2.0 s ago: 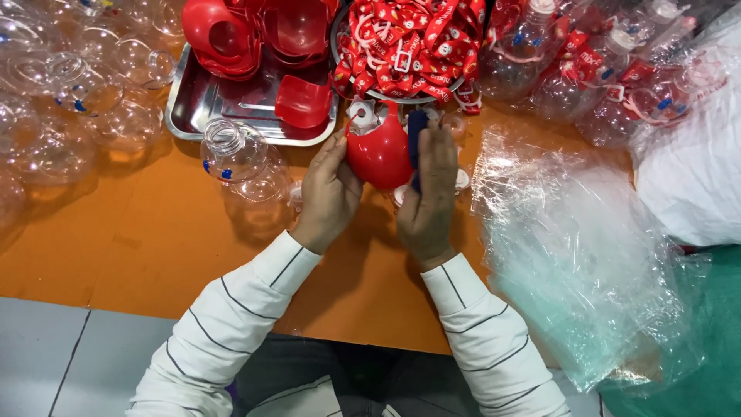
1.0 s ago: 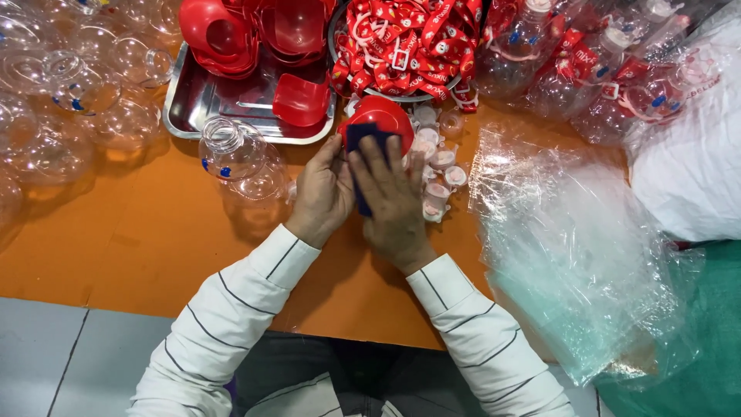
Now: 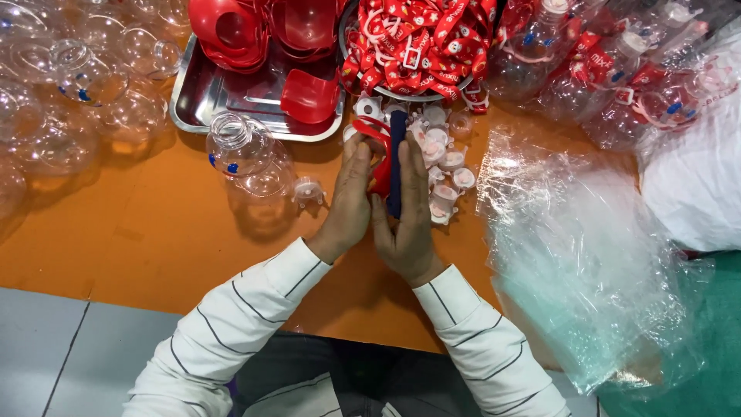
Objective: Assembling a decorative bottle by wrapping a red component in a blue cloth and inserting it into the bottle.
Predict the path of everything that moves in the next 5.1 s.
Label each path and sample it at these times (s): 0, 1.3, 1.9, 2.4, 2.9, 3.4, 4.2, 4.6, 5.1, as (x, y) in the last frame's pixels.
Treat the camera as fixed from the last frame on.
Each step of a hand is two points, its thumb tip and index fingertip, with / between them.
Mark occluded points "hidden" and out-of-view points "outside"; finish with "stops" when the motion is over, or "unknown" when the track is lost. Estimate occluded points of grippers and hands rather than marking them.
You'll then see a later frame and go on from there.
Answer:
red plastic shell: (375, 156) (372, 166) (357, 174) (380, 167) (387, 173) (375, 171) (378, 186) (380, 166) (385, 171)
dark blue cloth: (396, 162) (396, 160) (370, 160) (359, 173) (384, 181) (363, 178) (390, 156) (377, 192) (389, 185)
left hand: (361, 148)/(379, 128) (367, 156)/(373, 125) (343, 126)/(366, 131) (330, 144)/(351, 149) (355, 146)/(374, 161) (357, 140)/(382, 146) (363, 146)/(384, 156) (360, 142)/(378, 159) (363, 147)/(383, 164)
right hand: (380, 191)/(402, 144) (397, 179)/(389, 159) (371, 199)/(366, 164) (353, 216)/(348, 170) (383, 188)/(383, 165) (375, 198)/(357, 184) (400, 174)/(388, 154) (367, 197)/(355, 183) (384, 184)/(383, 172)

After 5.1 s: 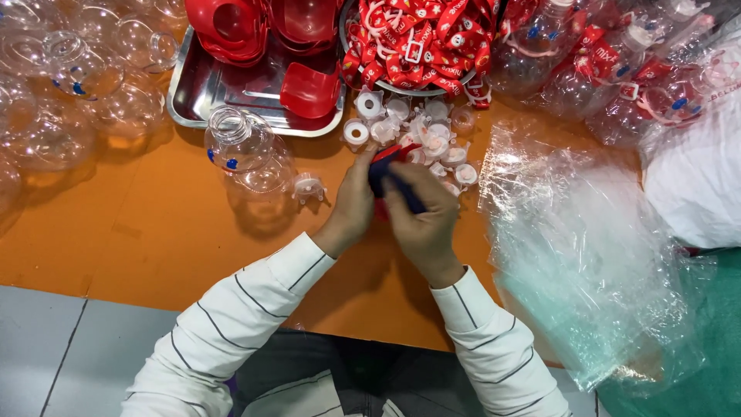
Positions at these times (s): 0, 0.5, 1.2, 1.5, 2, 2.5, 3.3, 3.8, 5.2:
red plastic shell: (389, 168) (391, 186) (386, 168) (389, 176) (389, 186) (390, 165) (379, 181) (388, 162) (384, 165)
dark blue cloth: (394, 183) (414, 159) (386, 178) (393, 184) (405, 156) (389, 183) (389, 168) (386, 185) (366, 195)
left hand: (367, 143)/(387, 162) (375, 144)/(399, 162) (359, 144)/(388, 155) (361, 137)/(407, 158) (364, 140)/(400, 163) (363, 145)/(389, 170) (353, 134)/(388, 147) (355, 141)/(386, 156) (368, 129)/(403, 133)
right hand: (389, 182)/(388, 169) (414, 161)/(413, 152) (375, 181)/(370, 174) (391, 174)/(384, 157) (410, 167)/(401, 140) (374, 185)/(364, 187) (392, 185)/(382, 168) (373, 190)/(365, 184) (367, 210)/(344, 184)

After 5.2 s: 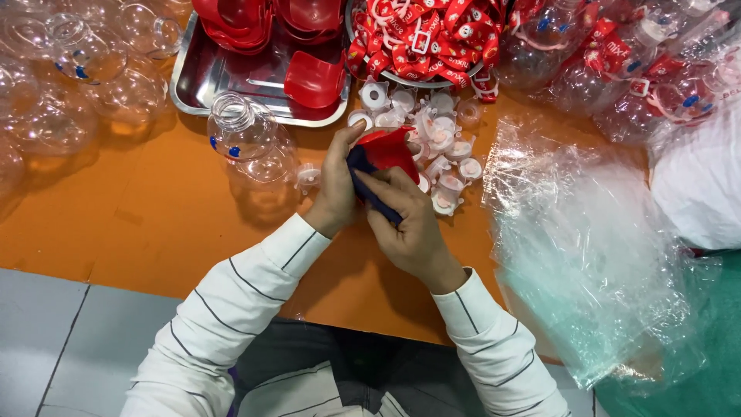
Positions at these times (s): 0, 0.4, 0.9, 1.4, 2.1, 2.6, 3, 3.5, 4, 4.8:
red plastic shell: (388, 155) (366, 158) (371, 149) (378, 152) (374, 156) (383, 154) (369, 148) (412, 129) (403, 167) (402, 149)
dark blue cloth: (369, 185) (394, 157) (366, 194) (356, 189) (379, 178) (355, 183) (406, 175) (455, 155) (427, 140) (385, 148)
left hand: (373, 118)/(409, 123) (353, 119)/(373, 121) (352, 115)/(375, 114) (343, 119)/(367, 131) (346, 110)/(373, 129) (356, 124)/(374, 133) (357, 114)/(371, 120) (381, 129)/(402, 144) (386, 136)/(413, 165) (367, 124)/(382, 152)
right hand: (370, 200)/(348, 173) (407, 187)/(391, 153) (375, 211)/(349, 188) (372, 209)/(346, 179) (388, 215)/(375, 177) (353, 212)/(350, 171) (394, 182)/(395, 171) (446, 159)/(461, 132) (427, 170)/(435, 126) (366, 191)/(363, 152)

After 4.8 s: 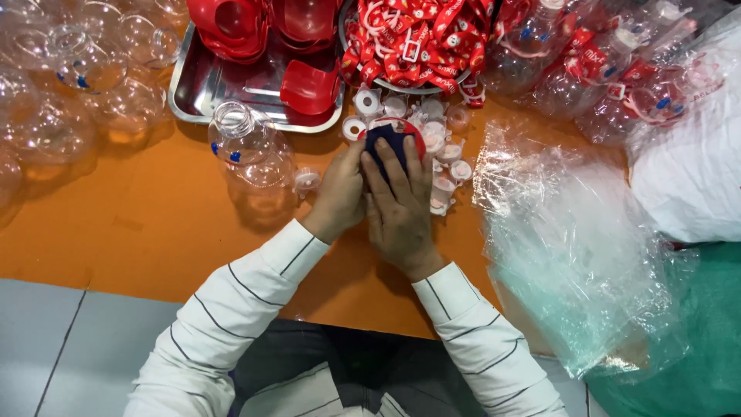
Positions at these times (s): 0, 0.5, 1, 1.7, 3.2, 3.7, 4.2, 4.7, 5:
red plastic shell: (399, 151) (397, 141) (374, 143) (391, 158) (399, 184) (387, 167) (372, 163) (381, 148) (365, 145)
dark blue cloth: (384, 149) (377, 153) (389, 140) (418, 151) (398, 146) (428, 153) (404, 167) (377, 183) (375, 156)
left hand: (366, 127)/(381, 154) (358, 129)/(377, 134) (346, 129)/(352, 142) (369, 135)/(384, 161) (386, 150)/(379, 196) (343, 123)/(367, 165) (323, 109)/(357, 141) (363, 117)/(384, 116) (347, 107)/(378, 120)
right hand: (366, 191)/(364, 154) (361, 194)/(356, 156) (370, 194)/(369, 153) (434, 151)/(428, 114) (415, 144)/(390, 142) (457, 138)/(432, 141) (372, 196)/(363, 186) (370, 197)/(364, 154) (381, 181)/(367, 156)

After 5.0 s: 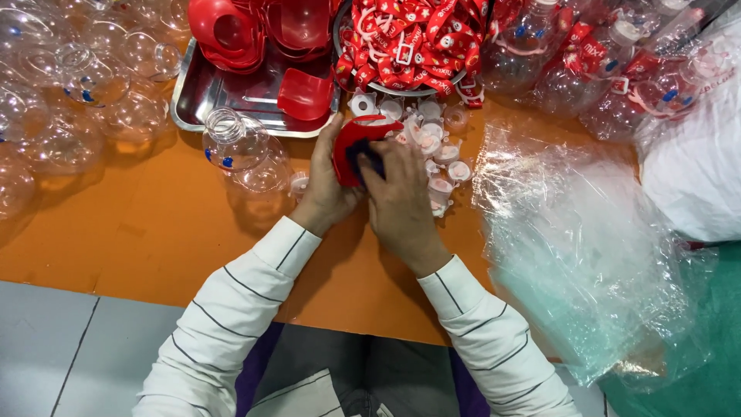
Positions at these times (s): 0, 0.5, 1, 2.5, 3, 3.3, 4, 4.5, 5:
red plastic shell: (357, 147) (369, 145) (369, 143) (373, 164) (380, 177) (382, 184) (364, 164) (374, 158) (350, 146)
dark blue cloth: (367, 159) (341, 173) (339, 165) (370, 167) (406, 148) (399, 154) (360, 162) (356, 200) (359, 234)
left hand: (337, 111)/(368, 123) (333, 124)/(358, 130) (334, 128)/(358, 144) (346, 141)/(378, 133) (360, 134)/(386, 133) (369, 143)/(398, 136) (338, 132)/(373, 134) (346, 129)/(381, 138) (362, 138)/(353, 117)
right hand: (373, 183)/(359, 158) (351, 205)/(341, 163) (326, 221)/(335, 156) (382, 188)/(369, 164) (416, 150)/(411, 137) (402, 160)/(404, 153) (372, 189)/(364, 164) (347, 203)/(351, 179) (370, 225)/(368, 229)

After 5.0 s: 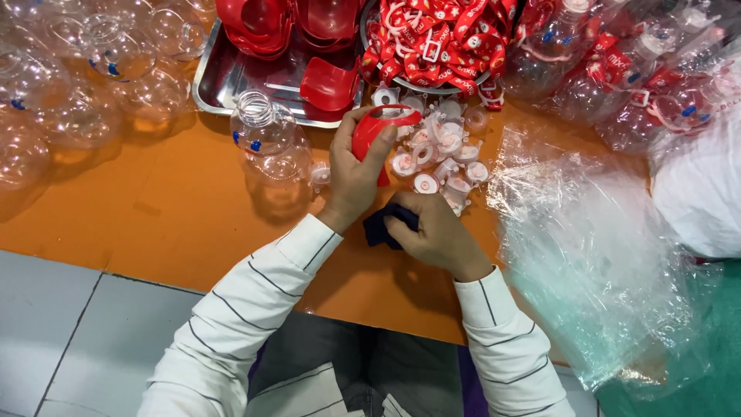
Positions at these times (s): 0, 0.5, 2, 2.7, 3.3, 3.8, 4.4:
red plastic shell: (375, 138) (383, 143) (363, 218) (386, 222) (398, 185) (408, 122) (382, 127)
clear bottle with blue eyes: (271, 138) (271, 138) (319, 161) (344, 193) (364, 169) (410, 107) (386, 121)
left hand: (390, 130)/(379, 110) (399, 144)/(374, 109) (325, 184)/(311, 156) (366, 213)/(359, 183) (385, 184)/(363, 148) (410, 178)/(404, 94) (396, 177)/(370, 91)
right hand: (388, 219)/(386, 223) (387, 212)/(385, 197) (392, 180)/(381, 208) (400, 174)/(395, 204) (382, 204)/(423, 147) (411, 165)/(426, 108) (404, 161)/(422, 115)

